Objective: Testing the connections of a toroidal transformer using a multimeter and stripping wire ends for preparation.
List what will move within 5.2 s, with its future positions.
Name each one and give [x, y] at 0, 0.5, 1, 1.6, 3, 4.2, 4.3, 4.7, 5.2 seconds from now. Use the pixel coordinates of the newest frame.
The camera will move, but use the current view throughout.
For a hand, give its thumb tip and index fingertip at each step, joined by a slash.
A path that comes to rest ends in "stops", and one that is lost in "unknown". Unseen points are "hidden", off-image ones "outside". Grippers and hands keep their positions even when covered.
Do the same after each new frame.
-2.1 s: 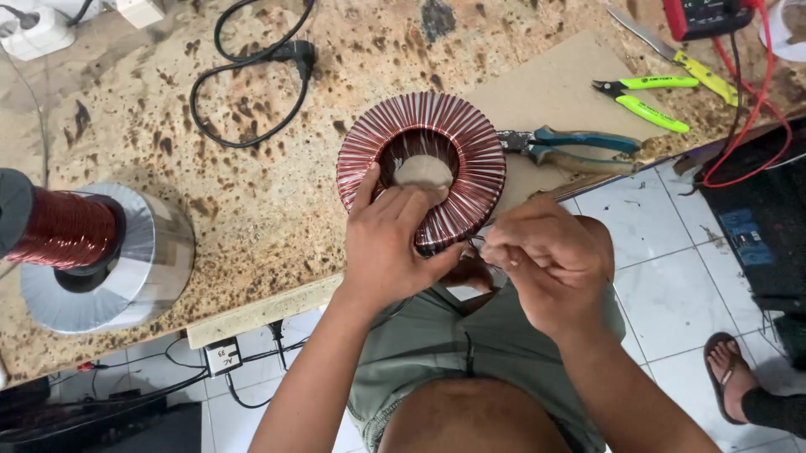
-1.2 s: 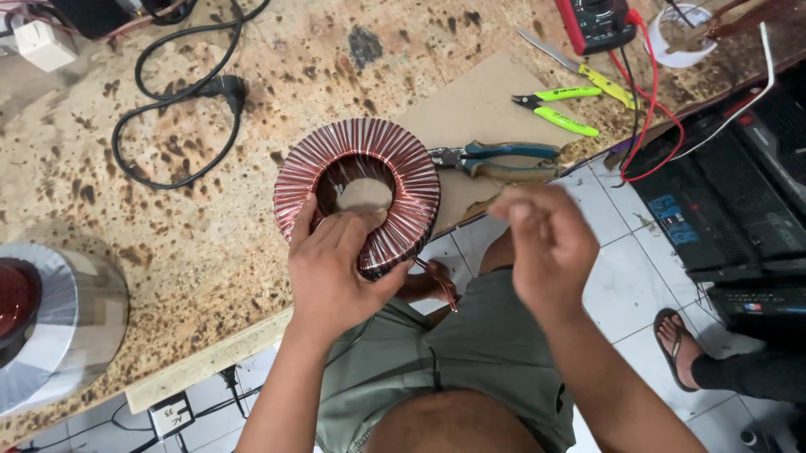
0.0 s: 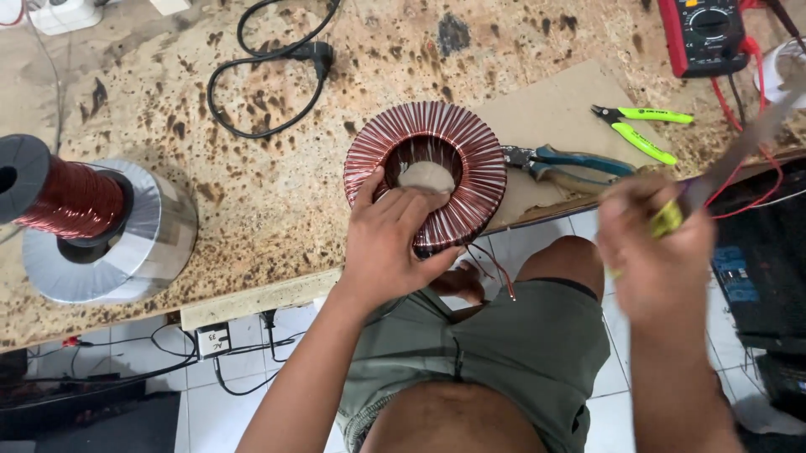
yellow-handled knife: [693, 199] [536, 283] [569, 309] [583, 376] [578, 439] [505, 384] [501, 385] [520, 395] [508, 402]
long copper wire leads: hidden hidden hidden hidden [480, 336] [457, 339] stops
left hand: [463, 245]/[444, 205] [460, 248]/[446, 203] [459, 248]/[445, 204] [459, 249]/[443, 204] [473, 323]/[498, 310] [491, 379]/[476, 371] [493, 374]/[479, 367] [491, 370]/[472, 367] [483, 373]/[474, 365]
right hand: [608, 204]/[613, 204] [476, 245]/[477, 235] [499, 261]/[508, 240] [532, 298]/[526, 280] [510, 382]/[490, 372] [491, 383]/[506, 386] [498, 377]/[510, 393] [495, 409]/[523, 391] [485, 438]/[528, 403]

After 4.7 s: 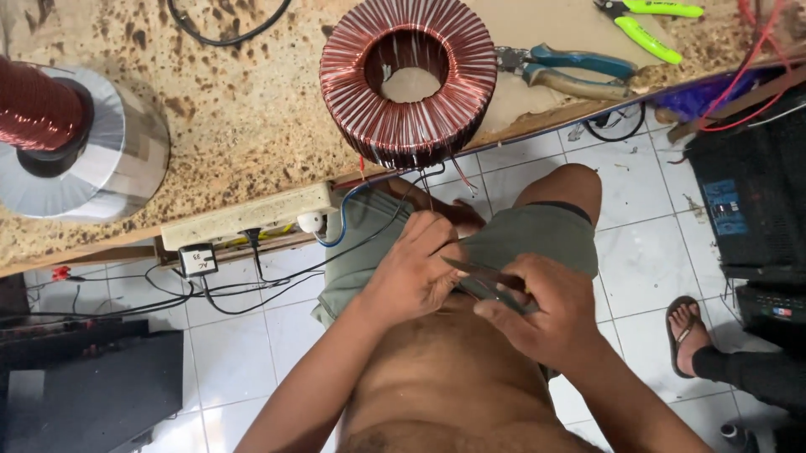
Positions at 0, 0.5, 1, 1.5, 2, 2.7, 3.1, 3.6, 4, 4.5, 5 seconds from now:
yellow-handled knife: [496, 277] [485, 282] [475, 282] [486, 289] [481, 290] [475, 291] [495, 274] [520, 253] [540, 237] [497, 241] [518, 188]
long copper wire leads: [437, 233] [437, 237] [439, 239] [439, 236] [446, 260] [436, 260] [432, 261] [434, 264] [429, 259] [437, 258] [441, 257]
left hand: [471, 264]/[453, 267] [462, 267]/[455, 264] [470, 269]/[454, 264] [471, 265]/[457, 260] [460, 270]/[457, 266] [444, 268]/[453, 265] [441, 266]/[451, 259] [443, 266]/[452, 258] [435, 259]/[448, 257] [447, 260]/[455, 259] [450, 263]/[461, 264]
right hand: [474, 302]/[503, 287] [463, 325]/[508, 298] [468, 303]/[509, 301] [469, 300]/[517, 310] [482, 381]/[519, 358] [451, 303]/[473, 298] [500, 331]/[497, 315] [461, 322]/[501, 308] [499, 241]/[515, 257] [479, 190]/[474, 186] [474, 177]/[472, 178]

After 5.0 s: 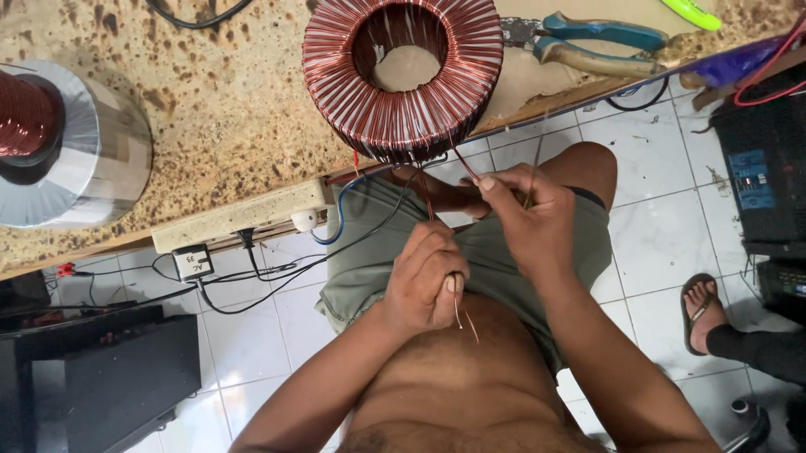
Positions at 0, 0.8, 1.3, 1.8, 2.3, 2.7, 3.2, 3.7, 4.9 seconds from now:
yellow-handled knife: [529, 195] outside [639, 12] stops
long copper wire leads: [446, 258] [455, 264] [444, 238] stops
left hand: [452, 280]/[466, 276] [474, 297]/[492, 249] [370, 254]/[366, 219] [304, 141]/[270, 110] [304, 136]/[277, 113] [308, 135]/[287, 113] [309, 135]/[291, 116] [308, 134]/[295, 115] [314, 129]/[303, 114]
right hand: [480, 176]/[478, 176] outside outside outside outside outside outside outside outside

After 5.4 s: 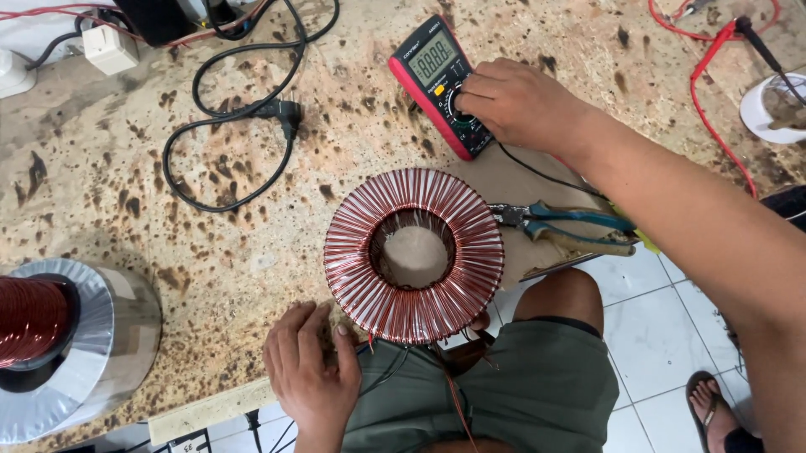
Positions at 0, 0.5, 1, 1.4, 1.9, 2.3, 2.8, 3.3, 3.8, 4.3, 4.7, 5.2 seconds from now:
red test probe: [714, 48] [714, 48] [714, 48] [714, 48] [686, 183] [661, 307] outside outside outside outside outside outside
black test probe: [759, 45] [759, 45] [772, 60] [728, 89] [684, 68] [672, 188] [646, 441] outside outside outside outside [522, 413]
long copper wire leads: [457, 399] [457, 399] [457, 399] [457, 399] [457, 399] [457, 399] [457, 399] [457, 399] outside outside outside [467, 449]
left hand: [335, 323]/[325, 309] [339, 320]/[328, 306] [340, 316]/[330, 309] [343, 317]/[332, 312] [344, 324]/[337, 313] [342, 389]/[336, 367] outside/[463, 449] outside outside outside outside outside
right hand: [471, 108]/[465, 104] [671, 28]/[671, 5] [763, 26]/[745, 48] [716, 77]/[719, 91] [681, 78]/[696, 92] [723, 236]/[742, 232] [623, 449]/[609, 433] outside outside outside outside [527, 419]/[512, 366]

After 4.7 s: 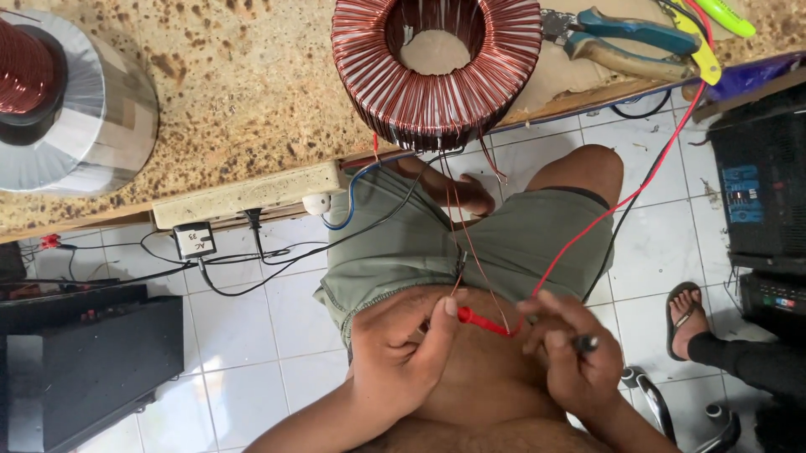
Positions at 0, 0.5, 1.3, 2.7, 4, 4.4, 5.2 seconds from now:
black test probe: [579, 342] [525, 215] [531, 218] [536, 204] [522, 197] [512, 191] [514, 196]
left hand: [451, 300]/[455, 324] [455, 309]/[470, 311] [459, 309]/[477, 304] [467, 309]/[485, 302] stops
right hand: [552, 330]/[545, 296] [528, 227]/[521, 187] [502, 195]/[519, 183] [546, 200]/[534, 194] [526, 197]/[514, 184] [514, 197]/[509, 175] [504, 197]/[501, 177]

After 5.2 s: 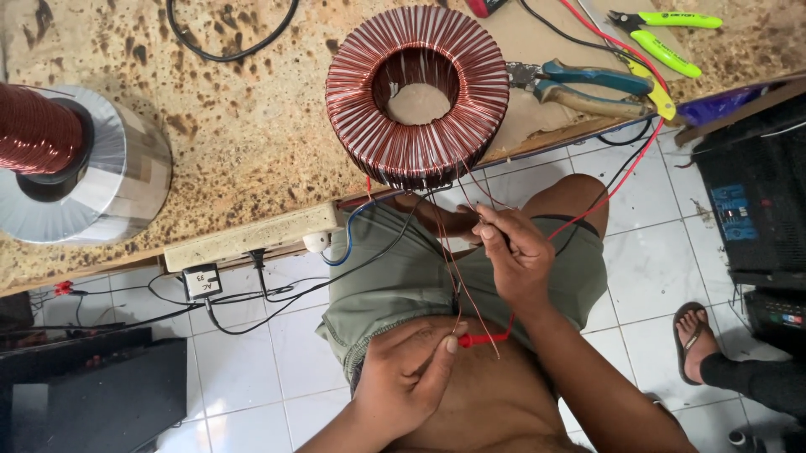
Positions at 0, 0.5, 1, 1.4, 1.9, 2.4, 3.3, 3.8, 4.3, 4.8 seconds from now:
red test probe: [476, 340] [473, 337] hidden hidden hidden [457, 336] [457, 352] [472, 354] stops
black test probe: [494, 226] [508, 246] hidden hidden hidden [501, 349] [513, 372] [513, 305] [514, 247] [505, 220]
left hand: [453, 339]/[470, 328] [452, 338]/[468, 325] [451, 342]/[461, 330] [450, 342]/[465, 330] [449, 340]/[463, 321] [437, 339]/[456, 315] [435, 337]/[456, 343] [440, 337]/[462, 333] stops
right hand: [485, 228]/[481, 209] [507, 249]/[499, 240] [473, 331]/[462, 328] [467, 340]/[462, 333] [469, 348]/[459, 336] [469, 341]/[463, 332] [485, 356]/[490, 326] [556, 293]/[538, 295] [512, 222]/[514, 200] [503, 219]/[503, 209]

